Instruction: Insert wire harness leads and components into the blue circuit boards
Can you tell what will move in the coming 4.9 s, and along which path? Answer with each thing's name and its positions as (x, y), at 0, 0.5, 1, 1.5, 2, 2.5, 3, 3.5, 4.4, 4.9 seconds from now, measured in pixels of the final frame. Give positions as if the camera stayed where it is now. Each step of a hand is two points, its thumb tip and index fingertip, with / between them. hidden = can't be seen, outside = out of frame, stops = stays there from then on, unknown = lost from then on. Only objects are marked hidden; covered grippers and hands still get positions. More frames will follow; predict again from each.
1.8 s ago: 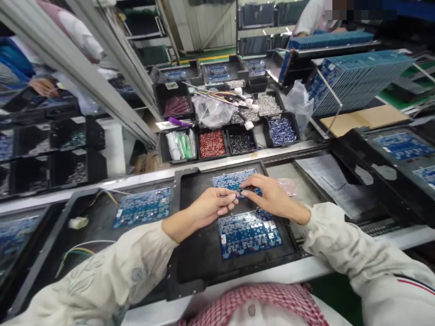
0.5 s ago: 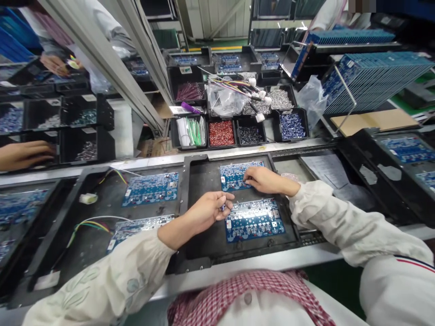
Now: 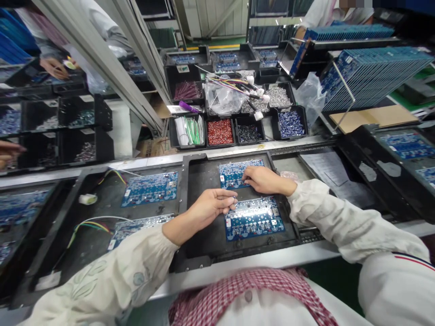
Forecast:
left hand: (238, 200)/(236, 197) (242, 201)/(242, 201) (242, 207)/(242, 204) (237, 227)/(238, 227) (232, 239)/(226, 238) (239, 231)/(237, 239) (240, 225)/(240, 232) (254, 233)/(251, 238) (255, 219)/(248, 218) (223, 98)/(223, 99)
right hand: (247, 181)/(244, 182) (254, 178)/(257, 180) (255, 179)/(260, 180) (241, 221)/(245, 222) (239, 228)/(247, 229) (238, 232)/(247, 229) (256, 226)/(258, 227) (255, 233)/(255, 228) (272, 228)/(270, 226) (261, 226)/(260, 229)

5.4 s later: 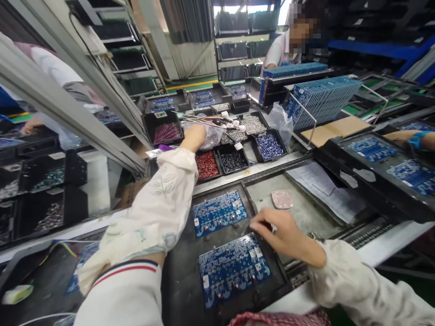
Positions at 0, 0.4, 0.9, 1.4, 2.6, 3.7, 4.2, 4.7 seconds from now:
multicolored wire harness with white connector: hidden (216, 122) (181, 215) (166, 229) (165, 214) (166, 210) (168, 208) (166, 206)
right hand: (255, 231)/(254, 234) (255, 210)/(255, 214) (204, 229)/(209, 230) (198, 242)/(203, 245) (193, 209)/(195, 208) (194, 211)/(196, 210) (195, 211)/(197, 213) (193, 219)/(196, 219)

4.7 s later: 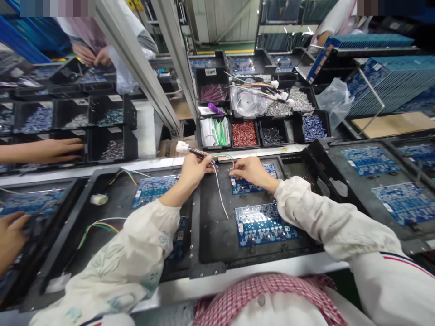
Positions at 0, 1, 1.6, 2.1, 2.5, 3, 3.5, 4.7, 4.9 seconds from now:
left hand: (213, 156)/(209, 156) (214, 157)/(212, 157) (217, 158)/(212, 158) (216, 159)/(212, 159) (218, 158)/(213, 158) (220, 163)/(217, 164) (219, 164)/(217, 164) stops
right hand: (230, 176)/(233, 177) (228, 182)/(234, 183) (229, 170)/(229, 171) (229, 169)/(229, 170) (225, 186)/(229, 188) (229, 167)/(228, 169) (227, 170)/(228, 172) (228, 169)/(232, 172) (229, 190)/(236, 193)

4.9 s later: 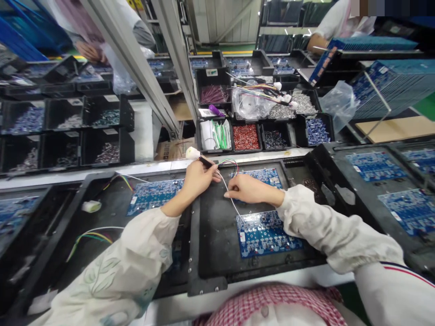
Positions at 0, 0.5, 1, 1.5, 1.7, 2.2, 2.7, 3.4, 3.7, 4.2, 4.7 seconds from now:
multicolored wire harness with white connector: (215, 167) (226, 164) (227, 164) (228, 164) (225, 165) (219, 167) stops
left hand: (218, 166)/(217, 167) (219, 175)/(221, 177) (218, 175)/(220, 177) (217, 176)/(220, 176) (216, 182)/(216, 187) (224, 92)/(224, 89) (220, 86)/(218, 83) (264, 186)/(260, 185) (243, 189)/(247, 190) (241, 172)/(244, 170) (243, 173)/(244, 171)
right hand: (231, 197)/(239, 199) (245, 168)/(246, 169) (245, 169)/(245, 170) (243, 170)/(244, 172) (259, 179)/(259, 167) (281, 218)/(282, 215) (289, 212)/(290, 213) (277, 196)/(273, 181) (254, 189)/(251, 192) (249, 172)/(247, 171) (249, 172)/(248, 172)

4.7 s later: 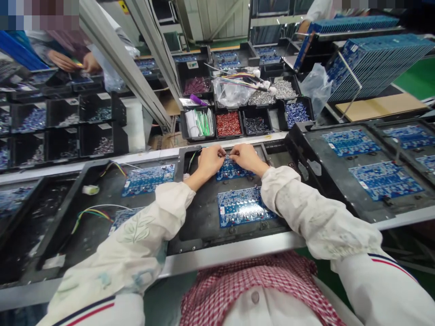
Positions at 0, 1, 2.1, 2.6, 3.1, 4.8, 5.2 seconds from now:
black tray with two blue circuit boards: (231, 192) (231, 192) (231, 192) (231, 192) (231, 192) (169, 200) (171, 194)
black tray with two blue circuit boards: (117, 206) (117, 206) (117, 206) (117, 206) (119, 207) (59, 221) (91, 200)
black tray with two blue circuit boards: (360, 166) (360, 166) (360, 166) (360, 166) (360, 166) (368, 170) (329, 178)
left hand: (224, 158)/(226, 156) (213, 187)/(219, 187) (230, 195)/(233, 193) (230, 197)/(236, 189) (183, 190)/(183, 175) (119, 198)/(119, 185) (267, 112)/(265, 115)
right hand: (230, 157)/(230, 157) (230, 160)/(230, 160) (237, 195)/(236, 194) (237, 196)/(237, 196) (236, 197)/(235, 196) (349, 223)/(386, 210) (313, 245)/(318, 219)

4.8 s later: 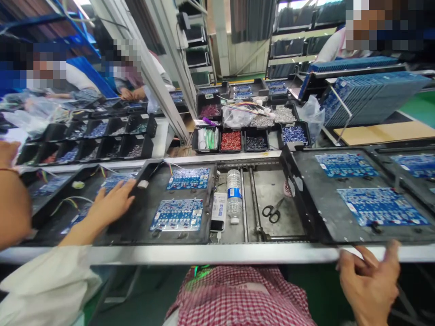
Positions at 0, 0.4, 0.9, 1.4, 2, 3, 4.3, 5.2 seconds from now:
black tray with two blue circuit boards: (92, 201) (114, 189) stops
black tray with two blue circuit boards: (353, 192) (305, 196) (273, 197) (255, 195) (257, 184) stops
handful of small blue components: hidden hidden (297, 132) (278, 114) (250, 173) (243, 181) (246, 180) (255, 183)
left hand: (133, 192)/(136, 183) (258, 134)/(258, 136) (296, 135)/(296, 137) (284, 113)/(285, 116) (260, 160)/(257, 177) (253, 179)/(247, 183) (253, 178)/(250, 185) (261, 183)/(259, 187)
right hand: (337, 249)/(381, 241) (291, 264)/(297, 236) (290, 303)/(249, 237) (278, 299)/(240, 242) (256, 173)/(254, 172) (255, 177)/(253, 177) (253, 177)/(249, 178) (264, 178)/(263, 177)

